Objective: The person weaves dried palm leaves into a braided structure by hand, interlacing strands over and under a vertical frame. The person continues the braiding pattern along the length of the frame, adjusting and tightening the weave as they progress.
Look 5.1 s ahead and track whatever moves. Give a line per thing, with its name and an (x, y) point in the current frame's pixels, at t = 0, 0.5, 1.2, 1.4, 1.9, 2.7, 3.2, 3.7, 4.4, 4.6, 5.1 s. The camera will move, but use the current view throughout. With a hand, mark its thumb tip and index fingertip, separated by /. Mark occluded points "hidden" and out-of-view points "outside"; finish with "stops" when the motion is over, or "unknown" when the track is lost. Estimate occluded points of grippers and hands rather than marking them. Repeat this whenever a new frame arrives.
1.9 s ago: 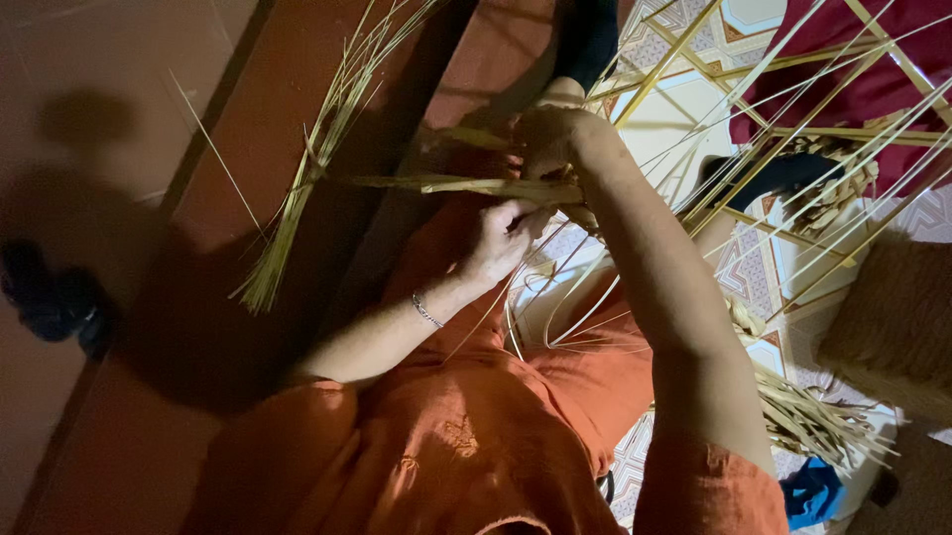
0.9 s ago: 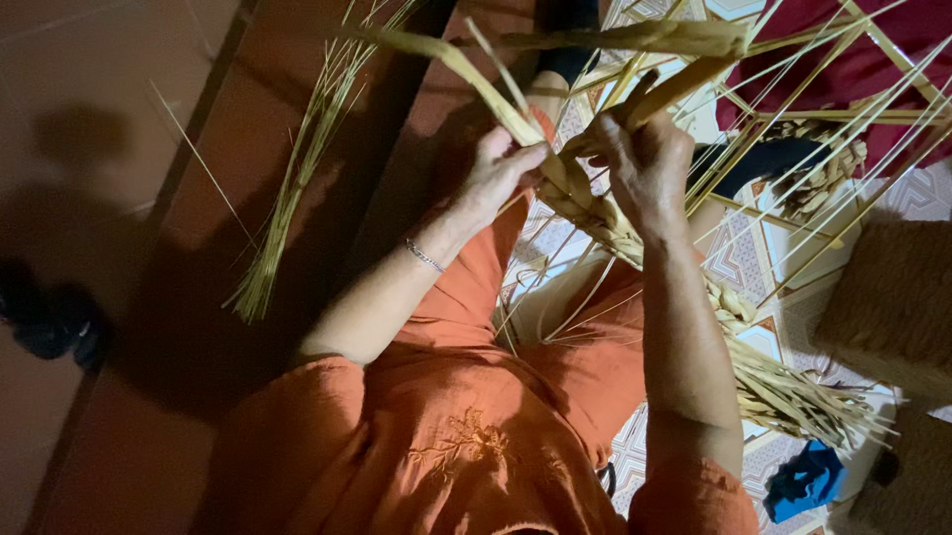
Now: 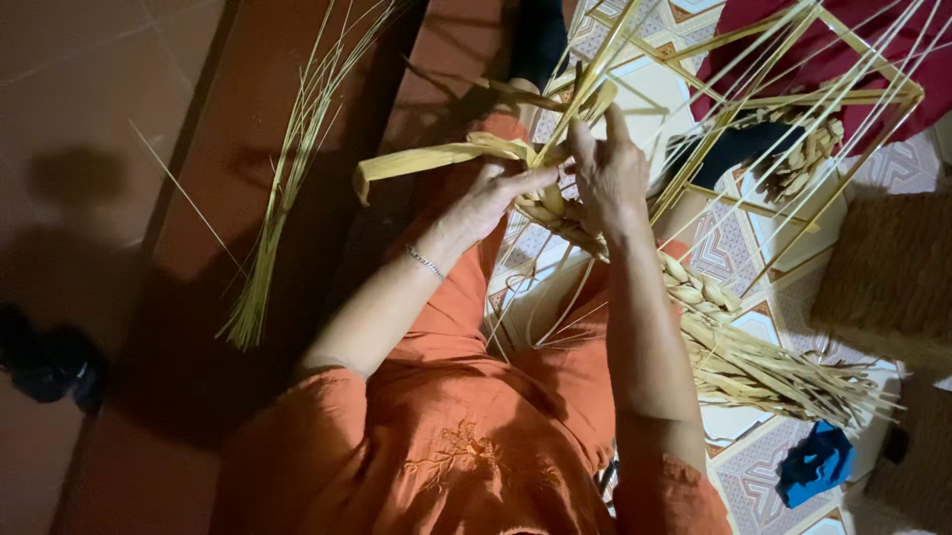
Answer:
yellow basket frame with braided palm leaves: (654, 201) (644, 202) (640, 206) (638, 200) (643, 212) (634, 236) (646, 229) (646, 229) (654, 229) (652, 224) (637, 232)
left hand: (535, 178)/(540, 178) (525, 157)/(523, 157) (521, 159)/(515, 156) (514, 140)/(513, 141) (523, 167)/(526, 162) (573, 171)/(558, 171) (564, 173)/(563, 170) (561, 167)/(553, 177) (573, 192)/(570, 191) (563, 174)/(580, 155) (570, 146)/(598, 140)
right hand: (576, 130)/(600, 104) (602, 176)/(633, 160) (624, 213)/(629, 204) (645, 198)/(643, 194) (626, 234)/(630, 228) (623, 379)/(595, 358) (597, 213)/(593, 202) (609, 172)/(611, 180) (594, 200)/(616, 211) (593, 220)/(610, 230) (683, 286)/(709, 279)

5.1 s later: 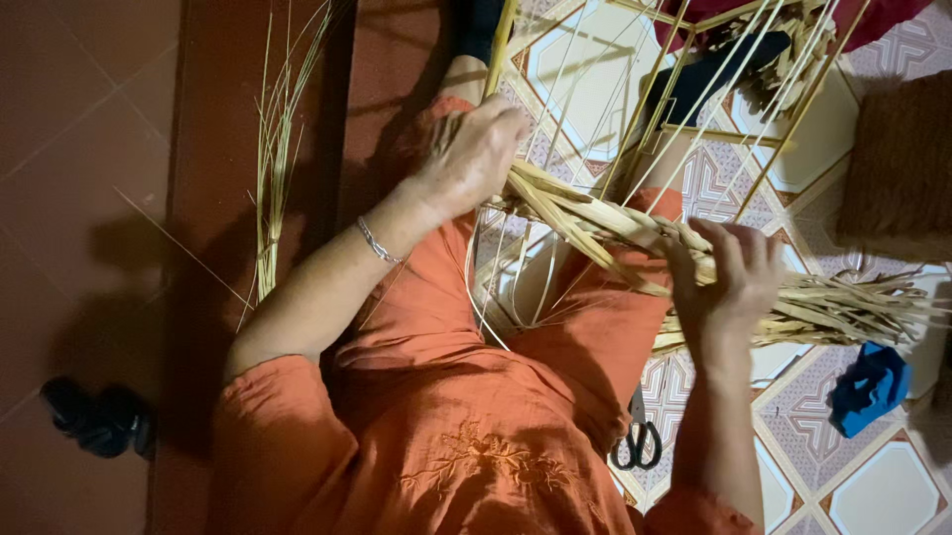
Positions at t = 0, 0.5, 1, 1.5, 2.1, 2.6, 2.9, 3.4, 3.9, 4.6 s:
left hand: (512, 120)/(535, 107) (534, 152)/(529, 144) (532, 184)/(533, 163) (517, 150)/(523, 154) (507, 100)/(502, 109) (518, 137)/(520, 129) (510, 134)/(527, 94) (502, 170)/(533, 153) (558, 215)/(530, 201) (543, 184)/(534, 176)
right hand: (665, 239)/(691, 225) (565, 205)/(572, 190) (573, 118)/(580, 109) (582, 171)/(586, 169) (612, 228)/(614, 225) (654, 259)/(682, 226) (575, 235)/(527, 192) (578, 208)/(575, 190) (580, 180)/(589, 182) (598, 181)/(591, 178)

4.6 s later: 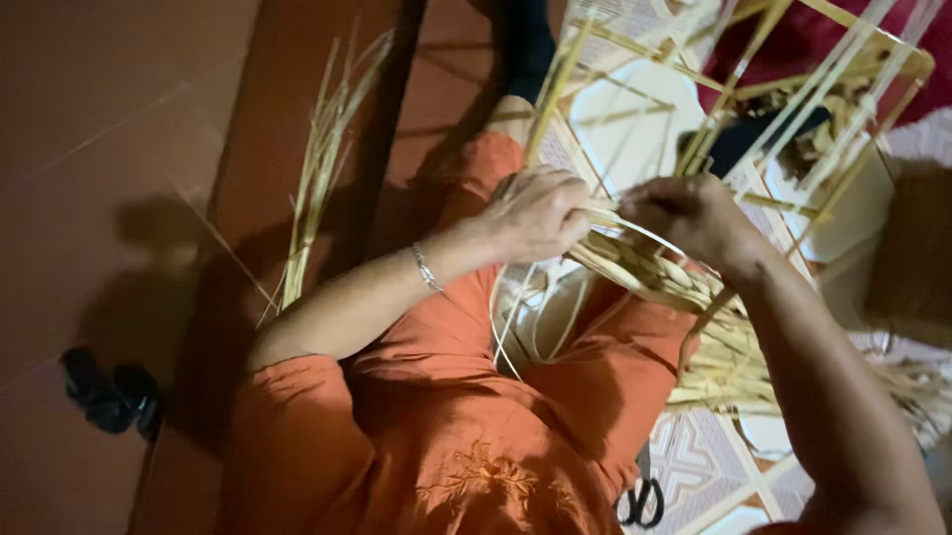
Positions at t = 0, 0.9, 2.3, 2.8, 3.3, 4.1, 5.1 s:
yellow basket frame with braided palm leaves: (625, 223) (633, 230) (640, 229) (642, 237) (639, 227) (638, 234) (630, 232)
left hand: (581, 212)/(573, 204) (581, 174)/(582, 163) (577, 192)/(576, 192) (589, 238)/(573, 217) (587, 195)/(603, 181) (598, 222)/(595, 212) (590, 196)/(598, 205)
right hand: (633, 214)/(626, 212) (616, 256)/(631, 267) (678, 250)/(683, 244) (686, 194)/(696, 190) (614, 211)/(632, 209) (608, 211)/(633, 217) (655, 264)/(665, 256)

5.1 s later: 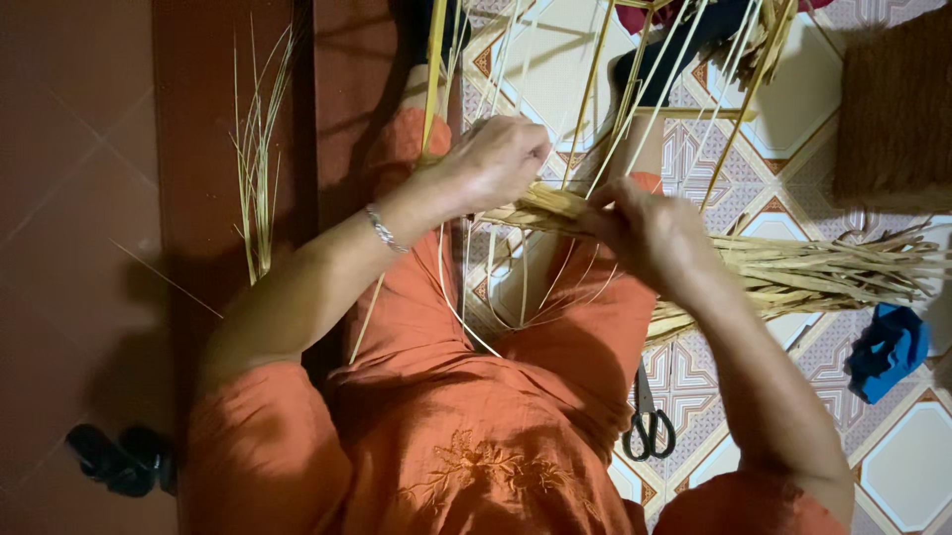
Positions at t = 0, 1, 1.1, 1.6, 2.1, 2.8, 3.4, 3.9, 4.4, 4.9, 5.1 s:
yellow basket frame with braided palm leaves: (565, 186) (576, 195) (576, 197) (564, 193) (543, 190) (535, 193) (539, 192) (548, 192) (555, 188) stops
left hand: (519, 158)/(530, 164) (542, 172)/(543, 166) (540, 187)/(536, 182) (540, 151)/(527, 157) (545, 66)/(548, 76) (444, 132)/(440, 102) (463, 185)/(458, 156) (450, 166)/(445, 181) (546, 201)/(552, 173) (538, 151)/(542, 130) (544, 164)/(545, 177)
right hand: (595, 213)/(604, 203) (618, 198)/(617, 195) (581, 195)/(595, 187) (570, 216)/(584, 210) (573, 247)/(596, 243) (603, 225)/(632, 226) (611, 215)/(647, 225) (621, 211)/(647, 215) (662, 215)/(675, 210) (597, 157)/(593, 140) (586, 146)/(591, 114)

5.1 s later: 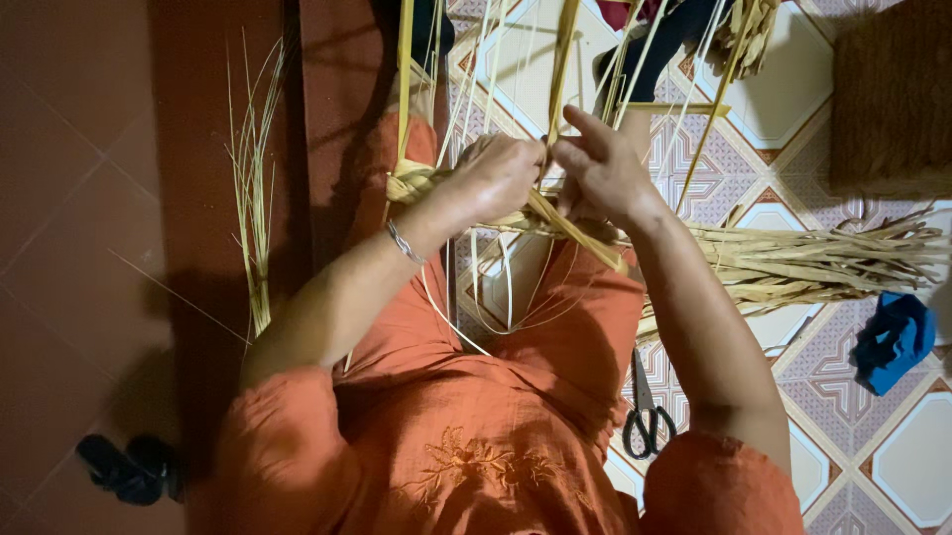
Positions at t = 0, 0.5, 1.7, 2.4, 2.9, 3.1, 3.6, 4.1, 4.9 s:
yellow basket frame with braided palm leaves: (538, 186) (539, 189) (544, 203) (533, 191) (553, 192) (565, 190) (554, 188) (528, 188) (520, 193)
left hand: (528, 165)/(530, 177) (557, 156)/(531, 159) (474, 239)/(484, 180) (547, 168)/(556, 175) (569, 216)/(542, 191) (571, 212)/(538, 198) (553, 196)/(553, 173) (560, 165)/(548, 162) (559, 134)/(568, 138)
right hand: (565, 145)/(570, 112) (598, 162)/(585, 177) (708, 213)/(698, 217) (655, 215)/(663, 216) (632, 133)/(646, 115) (642, 138)/(666, 133) (607, 195)/(635, 191) (592, 209)/(601, 205) (614, 218)/(621, 214)

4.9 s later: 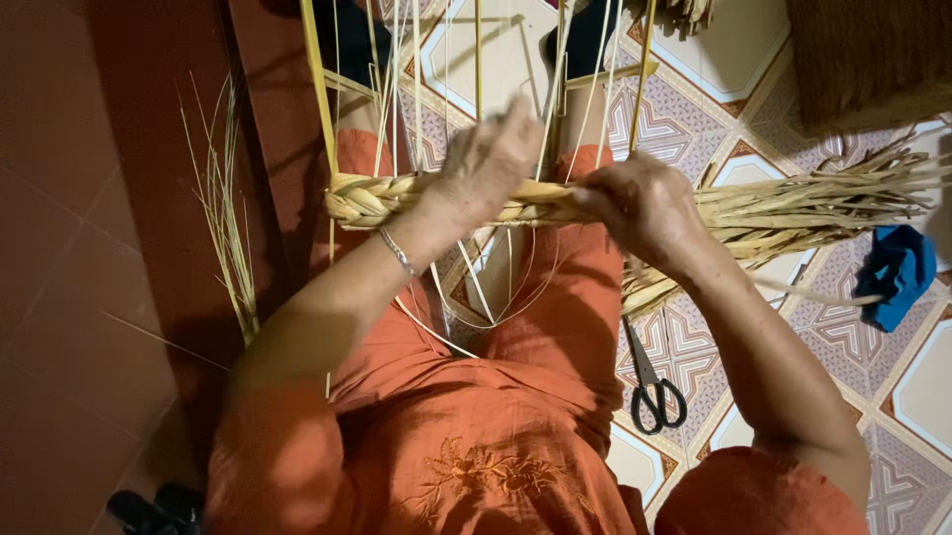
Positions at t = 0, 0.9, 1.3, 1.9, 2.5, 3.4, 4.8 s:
yellow basket frame with braided palm leaves: (483, 186) (477, 184) (473, 191) (468, 195) (479, 192) (483, 195) (508, 182)
single dried palm leaf strip: hidden hidden hidden hidden (623, 208) (638, 232) (645, 238)
left hand: (513, 119)/(522, 121) (544, 163)/(538, 172) (535, 178)/(519, 182) (499, 109)/(503, 112) (518, 122)/(513, 129) (518, 129)/(513, 137) (515, 158)/(519, 146)
right hand: (580, 195)/(586, 189) (592, 153)/(602, 149) (555, 175)/(589, 163) (640, 224)/(642, 217) (622, 223)/(625, 214) (678, 238)/(684, 236) (684, 306)/(691, 299)

